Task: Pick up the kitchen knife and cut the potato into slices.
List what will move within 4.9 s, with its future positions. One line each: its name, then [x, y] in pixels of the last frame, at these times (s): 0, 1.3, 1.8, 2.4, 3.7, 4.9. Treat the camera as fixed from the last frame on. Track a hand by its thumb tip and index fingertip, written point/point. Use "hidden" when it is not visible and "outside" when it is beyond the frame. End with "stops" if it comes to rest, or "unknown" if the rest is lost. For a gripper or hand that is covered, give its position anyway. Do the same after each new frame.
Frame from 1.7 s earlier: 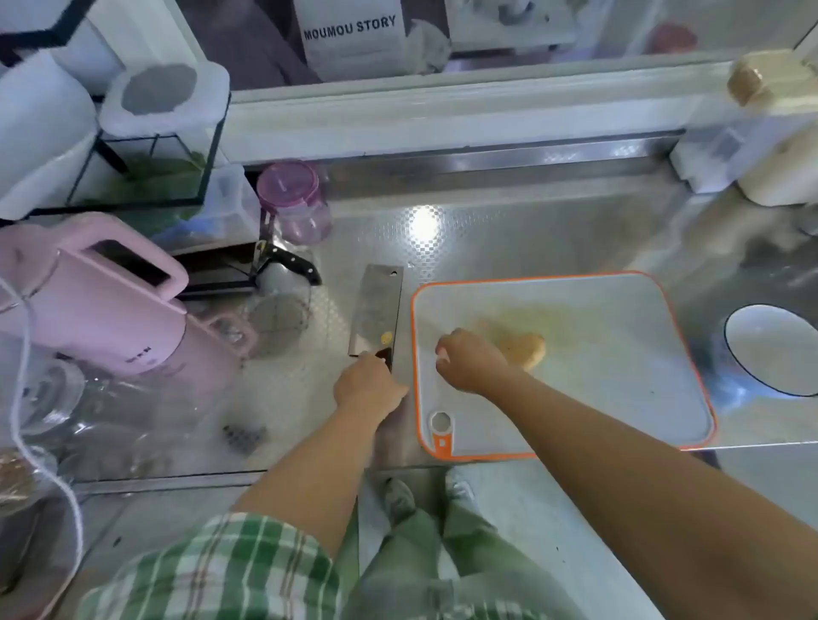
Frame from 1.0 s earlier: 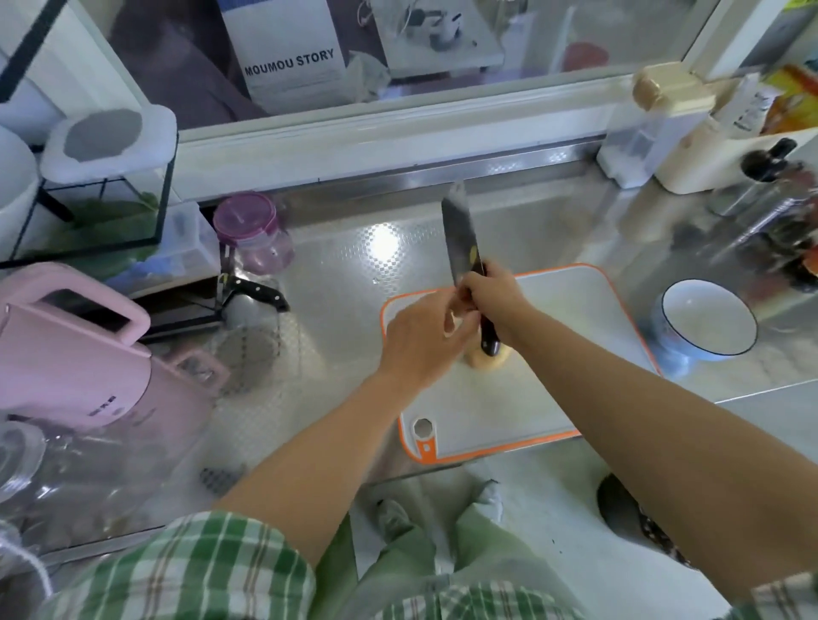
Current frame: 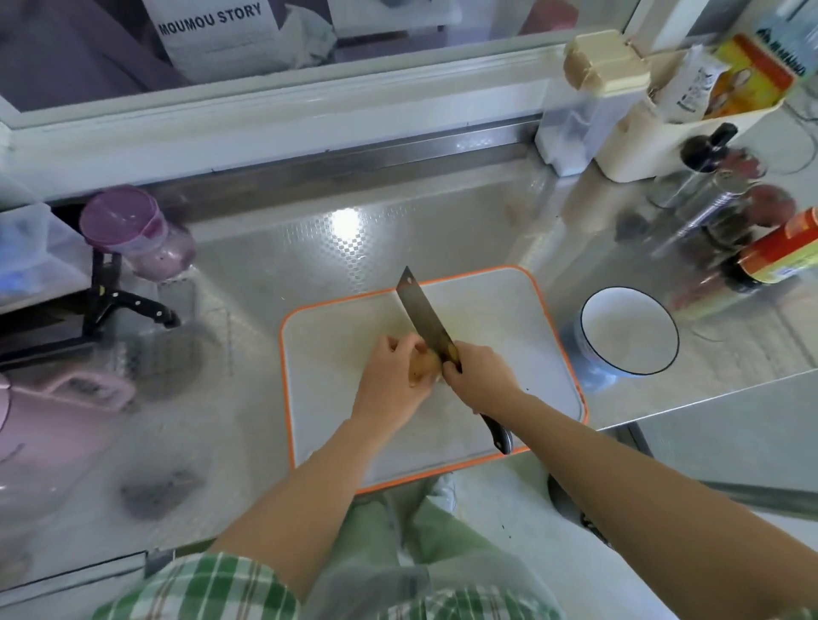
right hand: [454, 362]/[456, 371] [461, 362]/[465, 364] [460, 354]/[467, 357] [461, 365]/[459, 367] [456, 360]/[458, 363] [458, 353]/[466, 356]

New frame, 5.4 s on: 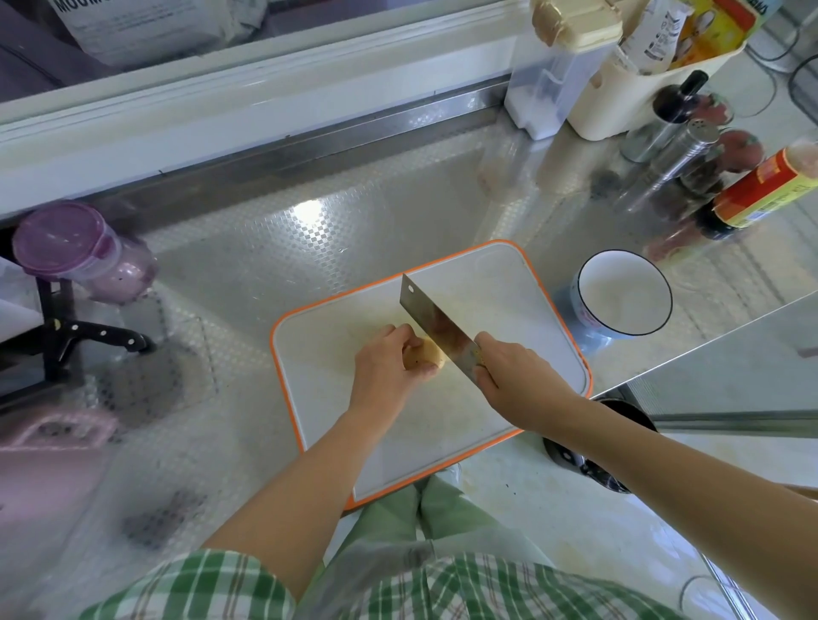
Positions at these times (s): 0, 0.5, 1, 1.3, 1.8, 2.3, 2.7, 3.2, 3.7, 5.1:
kitchen cleaver with black handle: [447, 335] [436, 336] [442, 318] [443, 333] [440, 338] [446, 321] [444, 337] [432, 336] [439, 328] [430, 337]
right hand: [479, 360]/[484, 360] [469, 359]/[469, 359] [464, 345]/[472, 345] [470, 355]/[477, 355] [469, 363]/[472, 365] [467, 348]/[477, 350] [473, 365]/[477, 364] [462, 359]/[464, 361] [459, 355]/[467, 357] [463, 365]/[461, 367]

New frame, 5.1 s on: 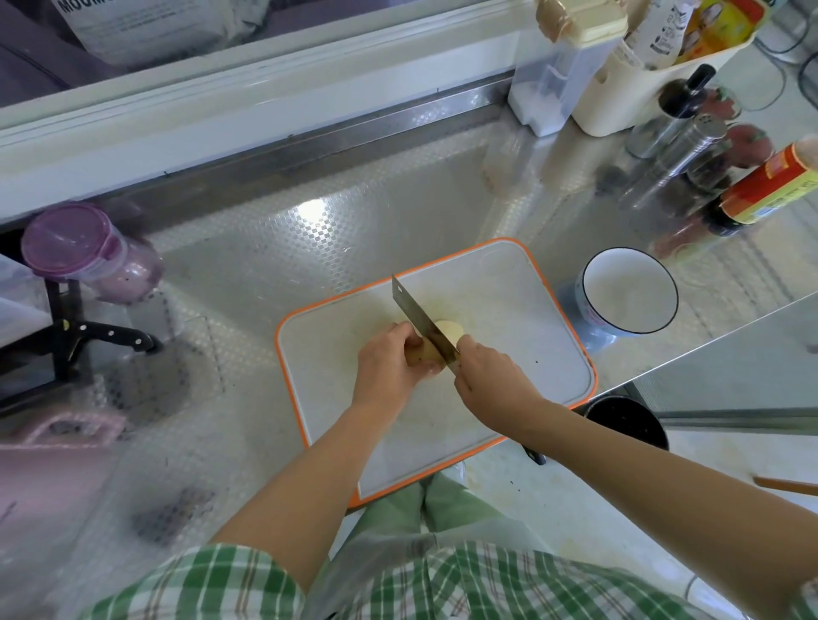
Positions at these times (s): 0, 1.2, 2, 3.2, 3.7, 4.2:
right hand: [467, 364]/[465, 366] [469, 361]/[470, 360] [476, 374]/[471, 369] [473, 368]/[473, 369] [460, 363]/[459, 367] [465, 348]/[473, 351]

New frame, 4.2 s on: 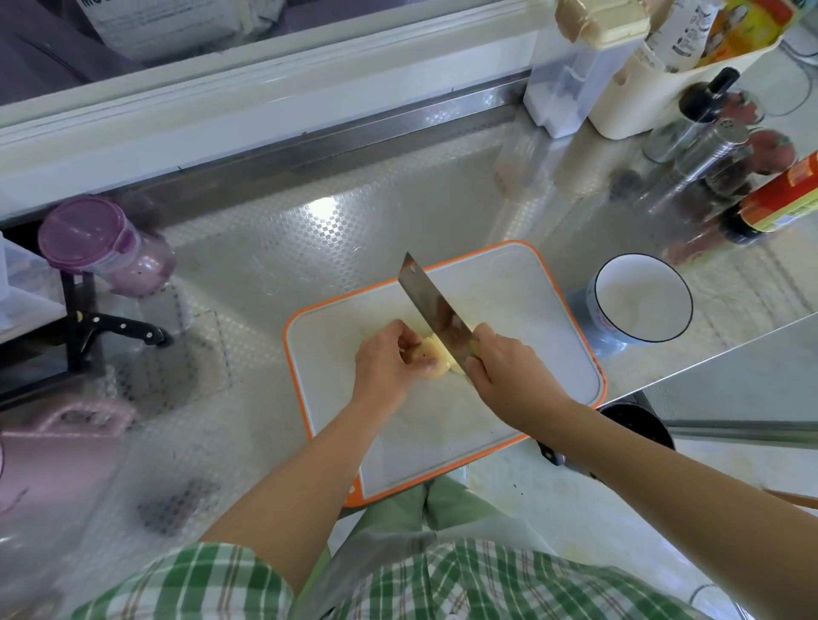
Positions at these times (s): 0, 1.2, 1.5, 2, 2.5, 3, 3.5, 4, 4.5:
kitchen cleaver with black handle: [447, 325] [433, 333] [444, 344] [431, 338] [445, 328] [447, 345] [436, 339] [443, 328] [448, 340]
right hand: [474, 352]/[481, 355] [465, 365]/[465, 366] [476, 374]/[472, 374] [462, 370]/[461, 370] [471, 358]/[479, 360] [475, 376]/[474, 377] [471, 373]/[464, 369] [466, 359]/[474, 360] [472, 370]/[476, 372]

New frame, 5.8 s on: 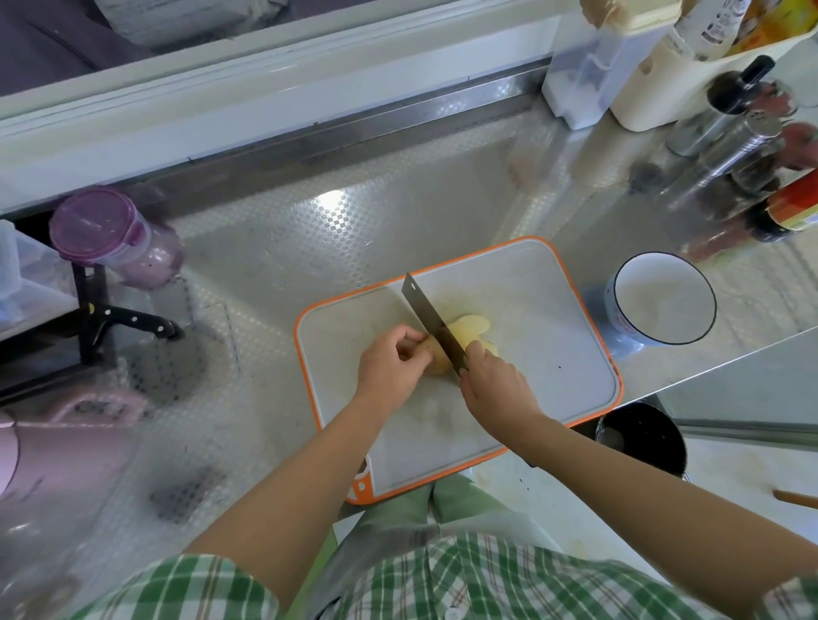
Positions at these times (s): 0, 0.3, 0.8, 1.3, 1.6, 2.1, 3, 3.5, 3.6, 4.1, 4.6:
kitchen cleaver with black handle: [442, 335] [452, 321] [451, 346] [453, 349] [444, 342] [446, 349] [439, 342] [446, 344] [447, 345] [450, 348] [441, 344]
left hand: [433, 350]/[429, 341] [432, 358]/[417, 348] stops
right hand: [466, 366]/[467, 368] [475, 354]/[483, 354] [480, 374]/[488, 378] [484, 380]/[485, 380] [471, 370]/[472, 374] [477, 382]/[474, 380] [459, 374]/[468, 377] [470, 368]/[483, 375] [476, 371]/[486, 380] [475, 376]/[483, 382] [470, 373]/[472, 373]

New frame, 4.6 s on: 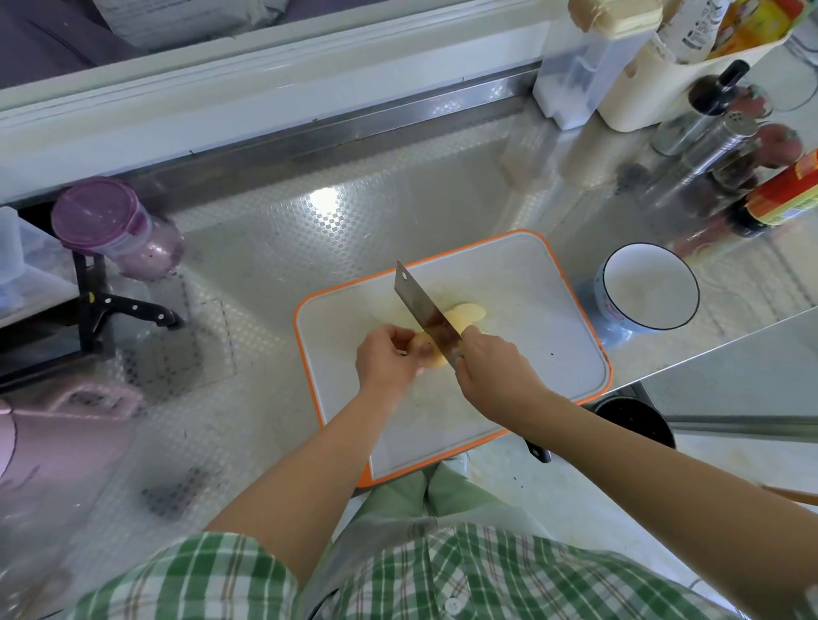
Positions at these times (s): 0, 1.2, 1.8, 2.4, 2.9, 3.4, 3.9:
kitchen cleaver with black handle: [438, 329] [429, 329] [442, 319] [436, 328] [430, 328] [426, 331] [421, 326]
peeled potato: [426, 350] [415, 353] [404, 346] [418, 349] [417, 350] [413, 349] [409, 354]
left hand: [429, 346]/[416, 339] [411, 354]/[405, 340] [402, 343]/[396, 329] [421, 348]/[405, 339] [421, 346]/[407, 341] [418, 343]/[406, 338] [406, 350]/[398, 341]
right hand: [466, 356]/[469, 355] [450, 357]/[456, 353] [464, 346]/[480, 355] [463, 347]/[474, 360] [457, 354]/[460, 359] [456, 360]/[455, 361] [440, 353]/[448, 352]

